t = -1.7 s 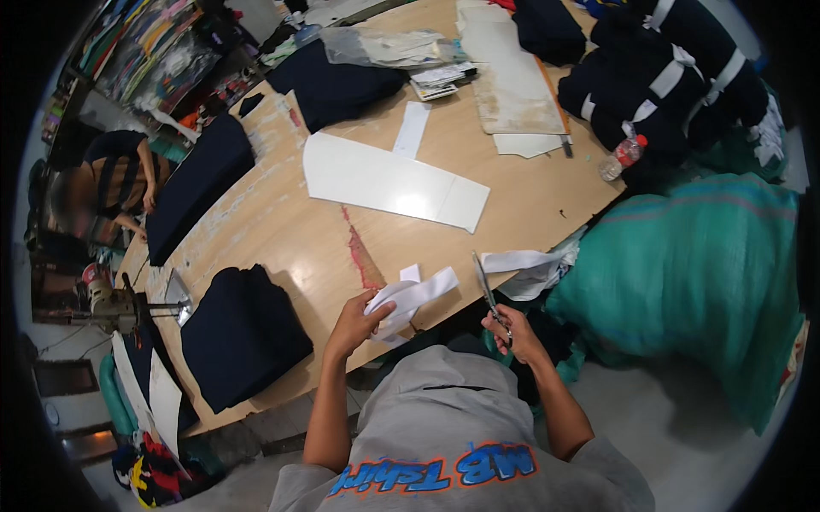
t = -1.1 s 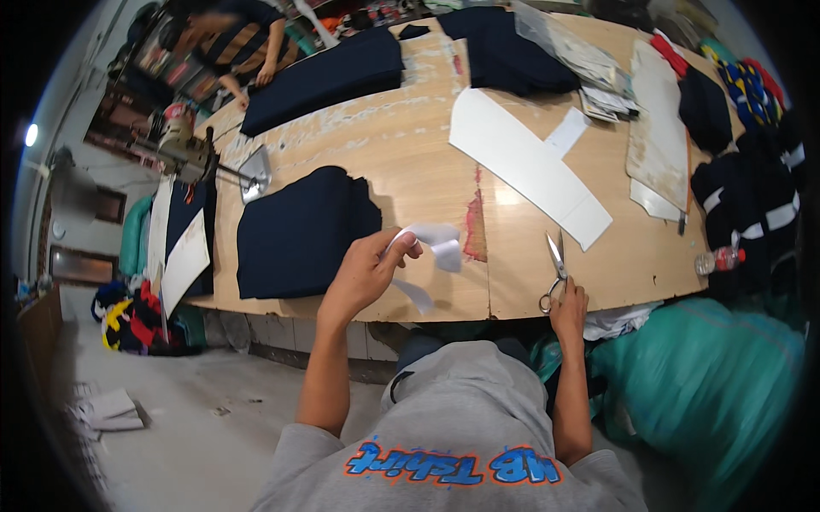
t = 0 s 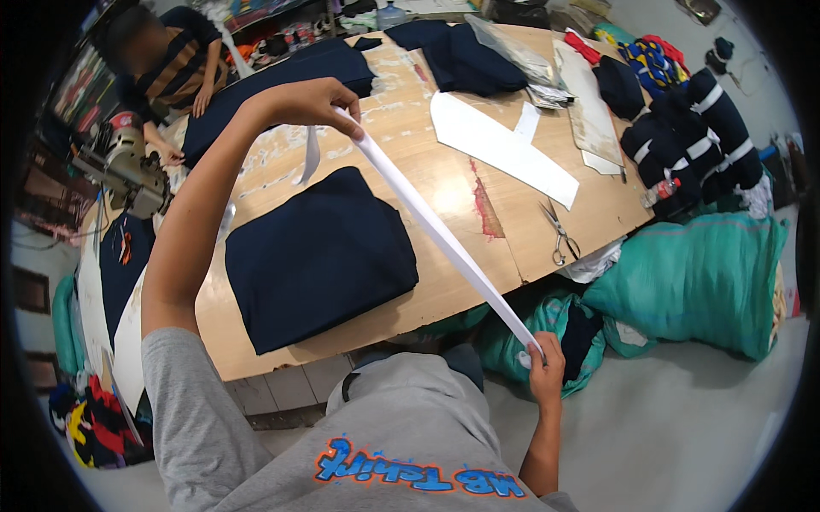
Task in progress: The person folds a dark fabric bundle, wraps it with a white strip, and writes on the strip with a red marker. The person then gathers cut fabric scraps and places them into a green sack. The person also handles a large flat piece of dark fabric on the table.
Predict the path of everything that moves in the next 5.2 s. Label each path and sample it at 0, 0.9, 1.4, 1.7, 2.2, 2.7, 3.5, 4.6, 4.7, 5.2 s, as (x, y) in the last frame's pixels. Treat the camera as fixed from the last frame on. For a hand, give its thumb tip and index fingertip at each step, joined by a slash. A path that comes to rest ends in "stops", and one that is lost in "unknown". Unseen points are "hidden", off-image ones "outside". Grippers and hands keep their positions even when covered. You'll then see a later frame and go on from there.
long white fabric strip: (429, 220) (405, 192) (398, 183) (372, 165) (372, 165) (372, 165) (372, 165) (372, 165) (372, 165) (410, 157)
folded navy fabric bundle: (320, 259) (320, 259) (320, 259) (320, 259) (319, 263) (319, 263) (320, 264) (403, 235) (399, 234) (411, 239)
left hand: (357, 138)/(348, 130) (367, 126)/(366, 127) (339, 168)/(345, 155) (248, 271)/(232, 266) (252, 282)/(254, 295) (244, 287)/(250, 296) (240, 289)/(270, 293) (324, 240)/(314, 239) (317, 242)/(307, 242) (312, 239)/(292, 232)
right hand: (534, 345)/(531, 342) (462, 335)/(464, 333) (463, 325)/(461, 315) (441, 262)/(439, 264) (406, 228)/(408, 243) (400, 225)/(398, 243) (394, 226)/(403, 238) (506, 306)/(504, 310) (476, 323)/(479, 320) (429, 311)/(428, 316)

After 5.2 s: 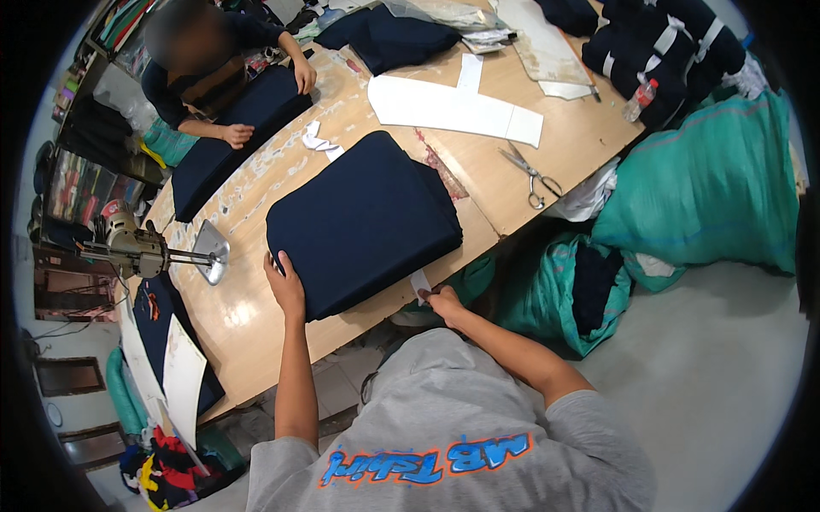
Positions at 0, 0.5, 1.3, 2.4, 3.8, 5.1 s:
long white fabric strip: (333, 152) (406, 295) (330, 156) (309, 158) (250, 141) (287, 216)
left hand: (281, 252)/(268, 250) (281, 232)/(285, 227) (357, 164)/(350, 163) (292, 130)/(294, 133) (152, 36)/(182, 17) (428, 314)/(435, 287)
right hand: (418, 288)/(422, 292) (415, 313)/(421, 316) (416, 322)/(421, 329) (409, 317)/(416, 316) (455, 393)/(456, 388) (394, 229)/(404, 226)

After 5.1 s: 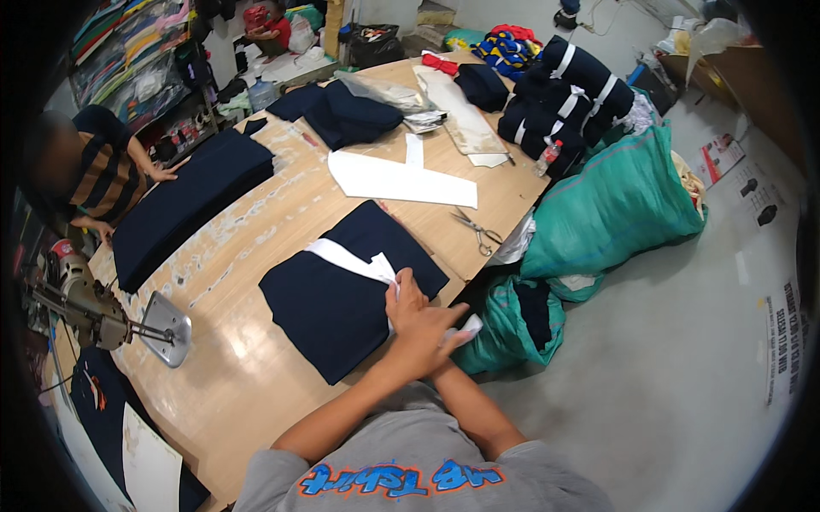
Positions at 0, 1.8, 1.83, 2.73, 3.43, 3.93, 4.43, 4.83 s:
long white fabric strip: (356, 261) (348, 293) (349, 292) (347, 290) (352, 287) (355, 286) (385, 293) (359, 286)
left hand: (465, 333)/(462, 313) (357, 341)/(359, 336) (353, 332)/(352, 324) (413, 397)/(398, 395) (368, 327)/(373, 321) (398, 336)/(400, 340) (406, 389)/(408, 382) (370, 396)/(381, 383)
right hand: (392, 285)/(401, 281) (390, 344)/(378, 339) (391, 344)/(379, 340) (399, 335)/(382, 333) (384, 284)/(373, 286) (328, 217)/(335, 239) (314, 201)/(325, 198) (318, 185)/(321, 190)

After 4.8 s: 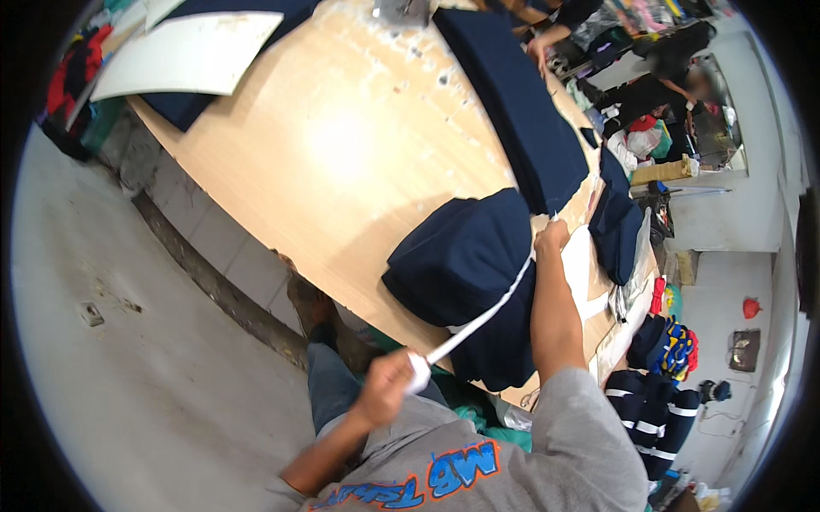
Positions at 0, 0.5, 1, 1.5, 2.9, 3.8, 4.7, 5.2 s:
long white fabric strip: (500, 301) (489, 296) (448, 255) (467, 257) (502, 256) (466, 259) (460, 268) (466, 264)
folded navy fabric bundle: (474, 282) (479, 290) (440, 262) (442, 254) (441, 264) stops
left hand: (416, 362)/(430, 368) (535, 248)/(532, 245) (388, 186)/(388, 191) (357, 172)/(365, 199) (517, 233)/(530, 230) (454, 253)/(442, 248) (440, 308)/(431, 304) (441, 241)/(480, 226)
right hand: (566, 224)/(560, 227) (483, 373)/(458, 379) (523, 290)/(505, 314) (515, 239)/(497, 256) (454, 279)/(467, 270) (453, 274)/(444, 258) (455, 282)/(464, 272) (467, 282)/(463, 276)

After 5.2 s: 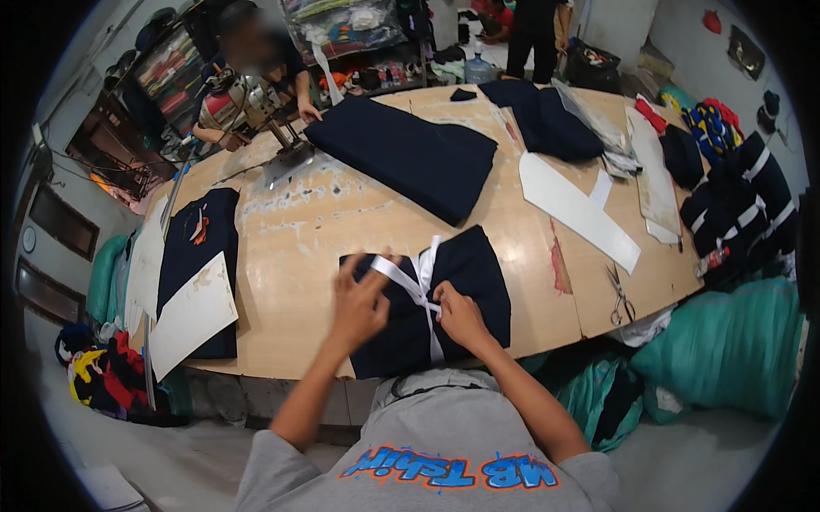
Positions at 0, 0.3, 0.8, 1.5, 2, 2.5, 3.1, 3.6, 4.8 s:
long white fabric strip: (423, 292) (419, 301) (450, 298) (426, 288) (428, 305) (422, 289) stops
left hand: (384, 298)/(394, 268) (358, 330)/(353, 333) (484, 271)/(474, 258) (428, 314)/(433, 301) (422, 298)/(430, 301) (419, 299)/(426, 288) (422, 290)/(425, 285) (406, 292)/(411, 286) (419, 271)/(403, 282)
right hand: (444, 299)/(439, 297) (442, 296)/(436, 296) (435, 296)/(434, 294) (414, 261)/(404, 265) (440, 318)/(443, 316) (429, 305)/(438, 289) (428, 299)/(436, 287) (424, 302)/(420, 298) (464, 273)/(456, 290)

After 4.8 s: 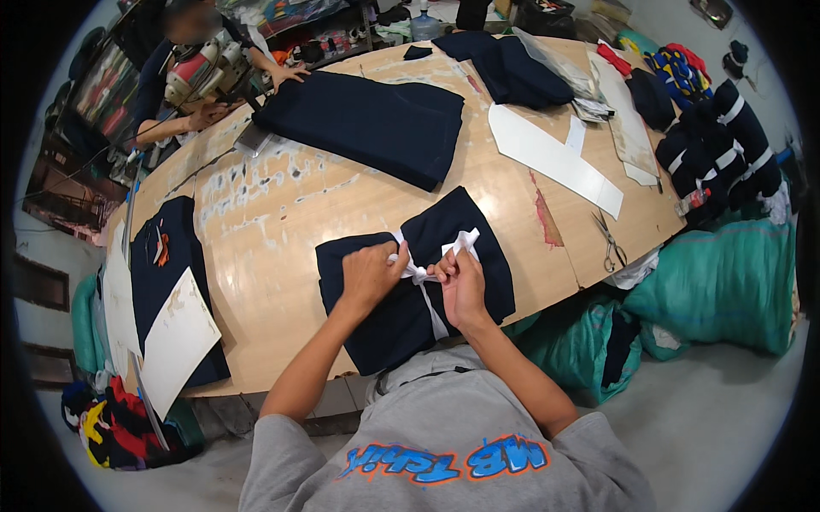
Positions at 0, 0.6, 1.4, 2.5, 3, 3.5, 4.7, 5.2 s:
long white fabric strip: (418, 271) (422, 282) (419, 286) (387, 293) (387, 285) hidden (377, 296) (373, 277)
folded navy fabric bundle: (415, 280) (415, 280) (417, 279) (388, 299) (383, 285) (316, 262) (381, 300) (379, 300)
left hand: (409, 249)/(393, 264) (397, 223)/(384, 238) (394, 227)/(383, 241) (320, 316)/(344, 319) (303, 285)/(333, 277) (247, 310)/(271, 287) (385, 356)/(349, 357) (349, 245)/(334, 228)
right hand: (459, 244)/(454, 264) (430, 336)/(423, 333) (464, 307)/(458, 303) (415, 251)/(430, 258) (417, 231)/(410, 249) (377, 153)/(337, 167) (445, 269)/(441, 252) unknown

